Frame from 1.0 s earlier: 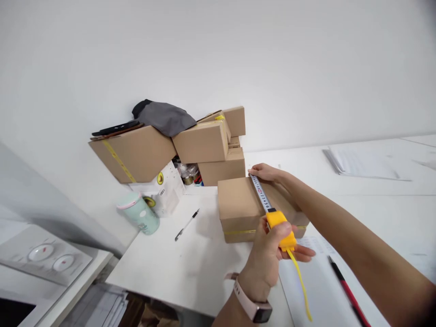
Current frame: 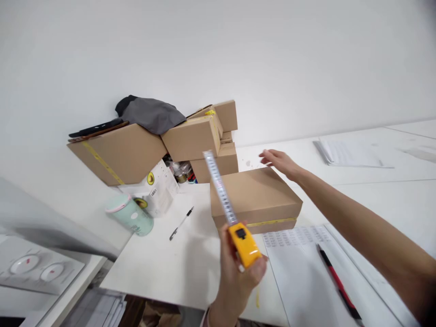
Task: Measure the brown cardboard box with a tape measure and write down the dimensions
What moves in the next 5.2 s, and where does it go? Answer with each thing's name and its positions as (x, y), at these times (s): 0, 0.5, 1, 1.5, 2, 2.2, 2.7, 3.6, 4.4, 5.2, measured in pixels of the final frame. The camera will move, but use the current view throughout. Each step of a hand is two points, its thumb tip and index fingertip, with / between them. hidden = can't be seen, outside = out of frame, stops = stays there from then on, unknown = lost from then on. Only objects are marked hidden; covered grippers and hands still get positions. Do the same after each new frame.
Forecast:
yellow tape measure: (245, 245) (208, 225) (238, 215) (255, 231) (267, 235) (263, 234) (255, 260) outside (265, 251) (264, 246)
brown cardboard box with yellow tape stripe: (255, 199) (260, 202) (257, 181) (257, 180) (257, 181) (257, 180) (255, 190) (251, 196) stops
red and black pen: (338, 281) (338, 281) (338, 281) (338, 281) (338, 281) (338, 281) (338, 281) (338, 281) (353, 247) (352, 239)
left hand: (261, 249)/(240, 226) (219, 224)/(211, 213) (251, 221)/(236, 200) (264, 237)/(261, 222) (281, 248)/(268, 224) (278, 250)/(267, 225) (274, 292)/(256, 241) outside/(299, 299) (266, 261)/(262, 233) (267, 258)/(262, 227)
right hand: (263, 152)/(260, 160) (293, 193)/(287, 180) (275, 157)/(272, 161) (275, 161)/(261, 154) (272, 162)/(255, 158) (273, 163)/(255, 158) (261, 178)/(267, 167) (337, 288)/(321, 275) (343, 245)/(335, 237) (316, 231)/(326, 239)

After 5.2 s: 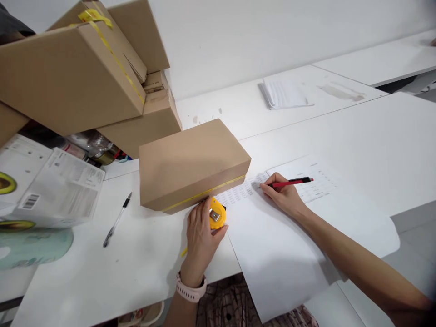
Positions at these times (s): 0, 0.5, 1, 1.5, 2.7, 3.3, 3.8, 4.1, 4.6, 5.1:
yellow tape measure: (216, 214) (217, 215) (217, 215) (217, 215) (216, 216) (216, 216) (216, 215) (229, 233) (228, 271) (225, 276)
red and black pen: (287, 183) (283, 183) (282, 183) (283, 183) (283, 181) (284, 181) (271, 207) (265, 215) (258, 233) (258, 233)
left hand: (220, 222)/(212, 197) (221, 222)/(211, 198) (221, 223)/(211, 198) (221, 223)/(211, 197) (221, 222)/(211, 197) (221, 223)/(211, 197) (221, 221)/(211, 198) (233, 244)/(228, 212) (236, 293)/(224, 229) (232, 300)/(221, 228)
right hand: (260, 184)/(268, 188) (258, 185)/(269, 191) (257, 185)/(268, 191) (258, 185)/(269, 190) (259, 184)/(271, 190) (260, 183)/(272, 189) (267, 195)/(254, 194) (262, 212)/(247, 206) (259, 224)/(240, 229) (250, 230)/(236, 237)

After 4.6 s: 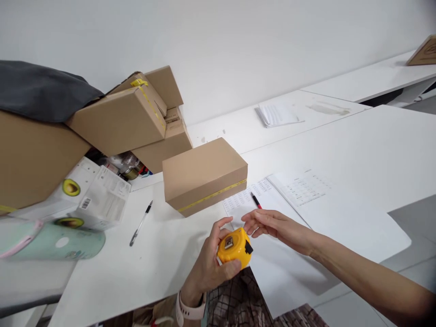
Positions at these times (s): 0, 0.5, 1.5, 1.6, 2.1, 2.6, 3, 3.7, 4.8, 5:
yellow tape measure: (234, 249) (231, 250) (149, 184) (149, 183) (149, 188) (236, 215) (237, 212) (197, 242) (243, 248) (246, 247)
brown cardboard box with yellow tape stripe: (204, 176) (204, 176) (204, 176) (204, 176) (204, 176) (204, 176) (204, 176) (204, 176) (214, 173) (215, 173)
left hand: (240, 261)/(230, 220) (236, 262)/(228, 218) (139, 179)/(147, 178) (140, 178)/(148, 178) (146, 188)/(144, 174) (236, 225)/(233, 206) (231, 214)/(234, 204) (209, 247)/(191, 217) (263, 279)/(239, 226) (265, 276)/(244, 228)
right hand: (256, 209)/(243, 219) (248, 213)/(240, 224) (227, 145)/(229, 154) (226, 145)/(228, 154) (227, 145)/(234, 154) (195, 140)/(201, 147) (194, 148)/(202, 152) (216, 120)/(216, 132) (229, 137)/(220, 141) (229, 140)/(219, 142)

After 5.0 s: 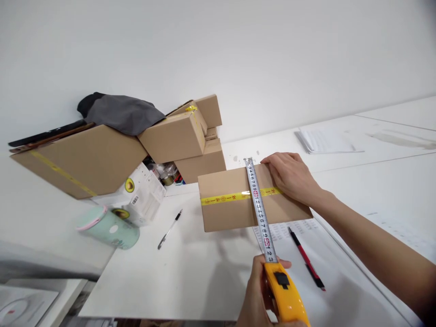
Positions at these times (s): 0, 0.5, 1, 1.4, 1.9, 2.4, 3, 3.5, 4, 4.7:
yellow tape measure: (286, 294) (304, 299) (306, 300) (305, 300) (301, 322) (301, 326) (295, 317) (244, 264) (230, 250) (226, 249)
brown cardboard box with yellow tape stripe: (252, 196) (252, 195) (251, 198) (251, 197) (249, 203) (235, 193) stops
red and black pen: (305, 258) (305, 258) (305, 258) (305, 258) (305, 258) (305, 258) (305, 258) (311, 262) (356, 234) (346, 228)
left hand: outside/(282, 268) outside/(294, 274) outside/(282, 265) outside/(297, 273) outside/(290, 288) outside/(291, 291) outside/(282, 284) (251, 276)/(235, 241) (242, 252)/(235, 231) (347, 293)/(321, 247)
right hand: (273, 165)/(260, 165) (271, 168)/(251, 165) (272, 167)/(250, 165) (273, 167)/(251, 166) (256, 184)/(255, 170) (279, 185)/(262, 182) (286, 264)/(277, 258) (294, 239)/(293, 237) (322, 223)/(323, 223) (313, 217)/(317, 221)

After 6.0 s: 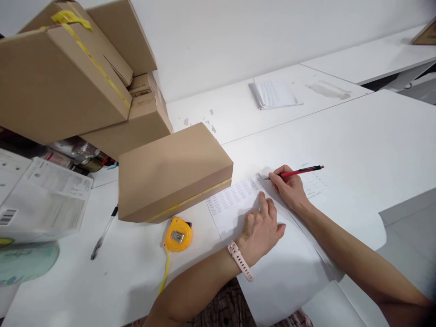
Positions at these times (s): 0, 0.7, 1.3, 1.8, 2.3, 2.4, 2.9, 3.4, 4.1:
red and black pen: (294, 173) (284, 179) (283, 181) (282, 180) (283, 180) (282, 180) (283, 179) (284, 179) (289, 183)
right hand: (267, 173)/(273, 178) (261, 184)/(268, 188) (259, 186)/(266, 190) (259, 186)/(267, 190) (260, 186)/(267, 190) (260, 186)/(267, 190) (261, 185)/(268, 189) (261, 185)/(269, 189) (266, 179)/(267, 180)

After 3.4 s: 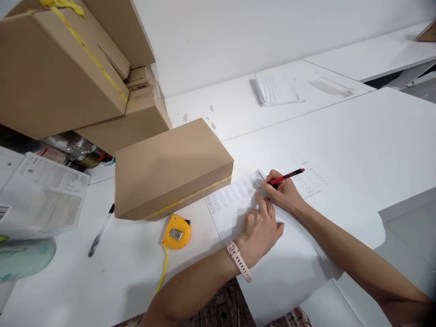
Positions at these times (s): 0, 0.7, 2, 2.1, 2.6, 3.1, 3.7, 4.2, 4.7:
yellow tape measure: (176, 233) (176, 233) (195, 245) (191, 245) (59, 199) (76, 195) (100, 185) (115, 226) (209, 210)
red and black pen: (284, 177) (290, 181) (253, 211) stops
left hand: (282, 223)/(266, 197) (282, 223)/(266, 197) (188, 291)/(193, 240) (177, 295)/(186, 241) (3, 218)/(51, 201) (43, 201)/(73, 190) (61, 196)/(97, 184) (69, 282)/(92, 228) (188, 249)/(200, 215)
right hand: (261, 183)/(269, 187) (266, 176)/(268, 178) (203, 237)/(200, 232) (193, 244)/(195, 240) (213, 125)/(222, 125) (206, 140)/(214, 139) (207, 141)/(213, 144) (203, 123)/(209, 131) (160, 132)/(170, 134)

